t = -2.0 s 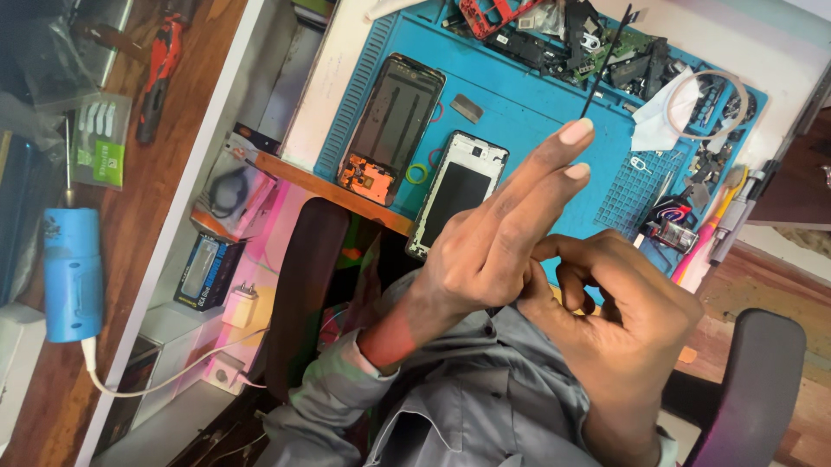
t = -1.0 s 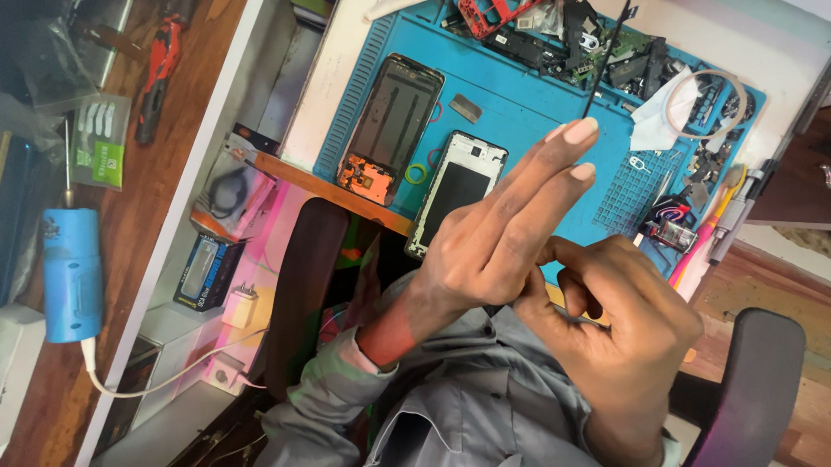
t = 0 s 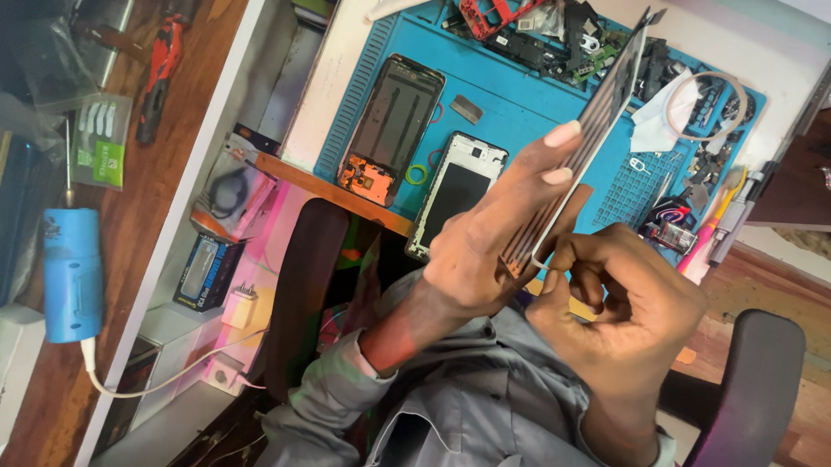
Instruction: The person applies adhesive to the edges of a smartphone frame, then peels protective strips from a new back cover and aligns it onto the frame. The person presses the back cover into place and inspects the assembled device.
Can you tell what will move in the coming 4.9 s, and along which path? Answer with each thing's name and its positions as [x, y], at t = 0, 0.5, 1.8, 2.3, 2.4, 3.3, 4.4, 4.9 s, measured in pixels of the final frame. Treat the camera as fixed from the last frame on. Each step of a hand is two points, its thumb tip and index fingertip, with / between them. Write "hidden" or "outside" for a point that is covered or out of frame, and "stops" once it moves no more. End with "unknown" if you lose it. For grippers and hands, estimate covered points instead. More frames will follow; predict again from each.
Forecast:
black phone panel with copper-striped underside: [584, 145] [560, 195] [545, 215] [562, 206] [569, 213] [563, 265] [584, 235] [587, 235]
long white protective strip: [558, 221] [606, 247] hidden [636, 248] stops
short white protective strip: hidden [680, 147] [692, 203] [694, 167] [696, 162] [591, 171] hidden hidden
left hand: [568, 220]/[548, 169] [566, 258]/[507, 164] [528, 291]/[461, 166] [562, 287]/[479, 173] [581, 291]/[490, 187] [475, 179]/[622, 188] [562, 244]/[608, 183] [570, 244]/[612, 181]
right hand: [544, 267]/[563, 254] [695, 264]/[710, 250] [811, 242]/outside [703, 253]/[678, 187] [665, 260]/[648, 194] [642, 244]/[622, 215] [601, 222]/[634, 195] [590, 218]/[627, 201]

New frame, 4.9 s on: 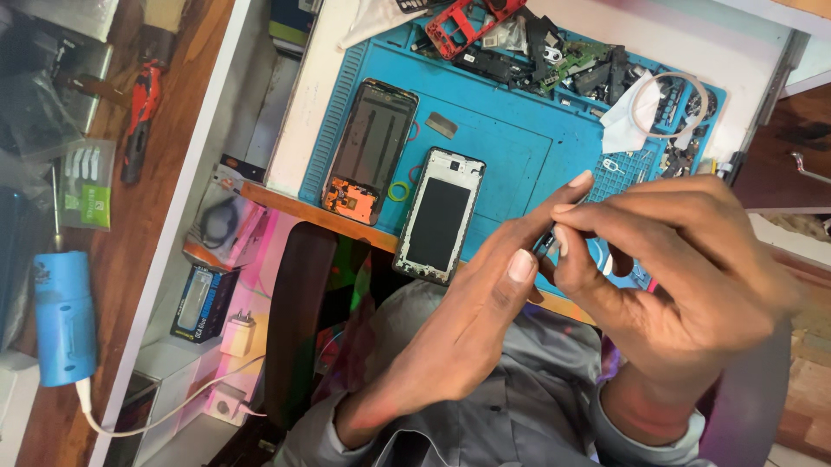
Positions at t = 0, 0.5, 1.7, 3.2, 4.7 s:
black phone panel with copper-striped underside: [547, 241] [549, 245] [557, 253] [537, 270] [538, 270]
short white protective strip: hidden hidden hidden [484, 187] [530, 181]
left hand: [521, 254]/[568, 188] [530, 250]/[575, 200] [531, 247]/[585, 203] [544, 212]/[542, 170] [532, 196]/[525, 174]
right hand: [551, 224]/[582, 206] [556, 227]/[591, 204] [563, 224]/[591, 204] [597, 265]/[537, 240] [583, 272]/[519, 243]

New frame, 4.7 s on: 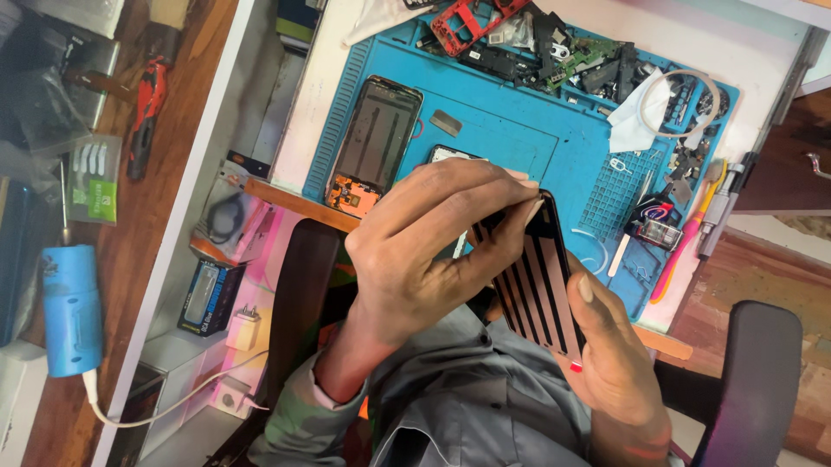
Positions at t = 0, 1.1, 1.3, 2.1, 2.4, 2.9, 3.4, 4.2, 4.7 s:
black phone panel with copper-striped underside: [536, 275] [538, 272] [540, 268] [753, 279] [764, 264] [748, 253] [615, 237] [703, 260] [665, 273]
silver phone frame with battery: [449, 156] [449, 156] [449, 156] [449, 156] [449, 156] [449, 156] [437, 222] [429, 227] [414, 246]
short white protective strip: [530, 185] [516, 187] [513, 187] hidden hidden [579, 274] [579, 274] [579, 274] hidden
left hand: [529, 201]/[520, 179] [517, 187]/[514, 183] [489, 189]/[485, 173] [628, 310]/[647, 286] [597, 294]/[605, 283] [456, 210]/[461, 197] [444, 199]/[409, 153] [440, 200]/[470, 160] [376, 215]/[504, 172]
right hand: [584, 277]/[522, 246] [577, 273]/[527, 232] [596, 268]/[530, 226] outside/[775, 222] outside/[770, 207] outside/[742, 182] [692, 238]/[601, 183] [811, 276]/[690, 200] [697, 369]/[659, 218]

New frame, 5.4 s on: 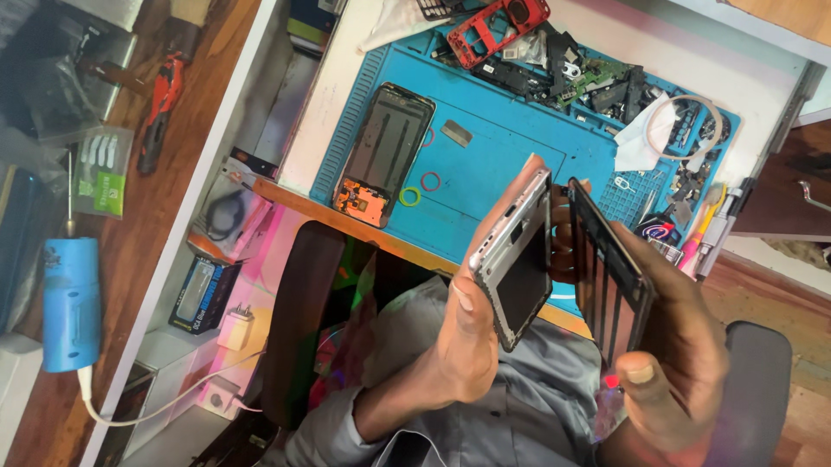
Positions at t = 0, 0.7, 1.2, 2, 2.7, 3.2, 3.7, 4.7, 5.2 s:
black phone panel with copper-striped underside: [606, 275] [583, 261] [558, 265] [535, 276] [536, 280] [533, 283] stops
silver phone frame with battery: [515, 259] [527, 264] [541, 269] [532, 267] [517, 271] [514, 273] [512, 272] [502, 271] [504, 270]
left hand: [454, 293]/[525, 183] [470, 310]/[526, 173] [481, 335]/[523, 179] [497, 345]/[530, 191] [483, 342]/[527, 181] [484, 347]/[520, 185] [485, 345]/[521, 184] [475, 332]/[519, 191] [474, 331]/[518, 191]
right hand: [634, 360]/[641, 245] [599, 352]/[620, 233] [555, 364]/[600, 235] [528, 365]/[583, 245] [518, 361]/[567, 259] [517, 363]/[564, 262] [514, 363]/[559, 261] [509, 353]/[554, 259] [509, 355]/[551, 260]

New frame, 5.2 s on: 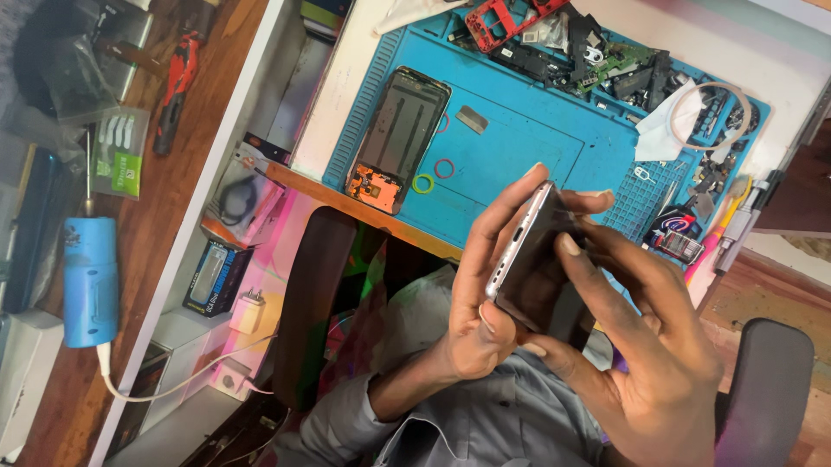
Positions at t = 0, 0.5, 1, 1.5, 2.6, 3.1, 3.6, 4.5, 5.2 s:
black phone panel with copper-striped underside: [543, 270] [541, 269] [535, 260] [535, 260] [532, 257] [524, 246] [514, 213] [508, 223] [561, 251]
silver phone frame with battery: [519, 245] [518, 244] [507, 233] [507, 231] [500, 221] [524, 244] [520, 210] [520, 211] [562, 246]
left hand: [486, 315]/[535, 177] [480, 313]/[534, 176] [448, 284]/[524, 176] [467, 293]/[523, 174] [530, 317]/[513, 170] [510, 229]/[511, 142] [455, 162]/[462, 93] [443, 172]/[444, 110] [567, 263]/[593, 166]
right hand: [522, 343]/[568, 247] [523, 333]/[563, 243] [512, 320]/[554, 236] [510, 321]/[551, 232] [515, 310]/[543, 229] [519, 305]/[543, 221] [583, 303]/[580, 232] [549, 296]/[576, 250] [606, 238]/[590, 227]

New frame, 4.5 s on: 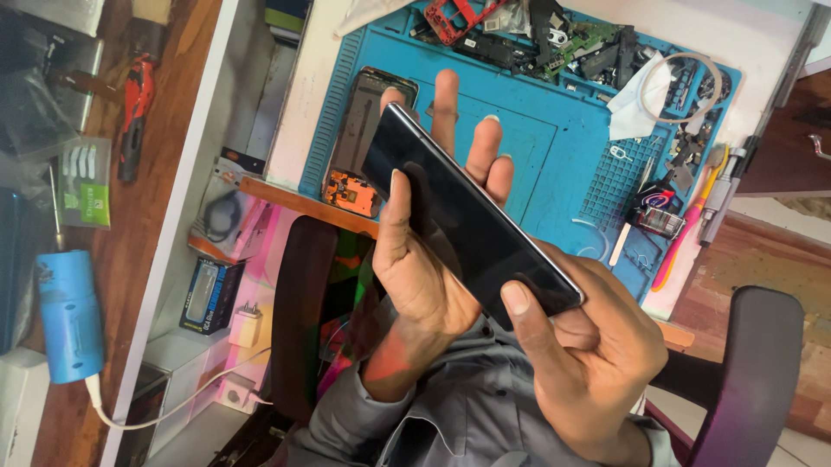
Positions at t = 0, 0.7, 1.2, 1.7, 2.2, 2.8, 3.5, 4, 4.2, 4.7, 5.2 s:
black phone panel with copper-striped underside: [467, 218] [528, 241] [510, 176] [539, 197] [572, 215] [577, 209] [557, 198] [519, 150] hidden hidden hidden
silver phone frame with battery: [478, 205] [528, 236] [545, 177] [586, 181] [594, 164] [602, 160] [558, 193] [537, 142] [485, 169] [505, 200] [450, 184]
left hand: [395, 171]/[394, 106] [532, 253]/[551, 152] [515, 144]/[529, 97] [529, 176]/[545, 103] [552, 229]/[564, 145] [560, 224]/[558, 149] [515, 164]/[530, 120] [464, 114]/[486, 82] [435, 127]/[480, 78] [454, 147]/[515, 94] [344, 144]/[451, 68]
right hand: [515, 289]/[539, 240] [572, 224]/[557, 213] [612, 177]/[622, 98] [574, 217]/[619, 171] [633, 214]/[680, 186] [633, 186]/[668, 160] [592, 205]/[643, 138] [547, 199]/[575, 173] [504, 217]/[526, 192] [543, 204]/[570, 164] [553, 225]/[544, 191]

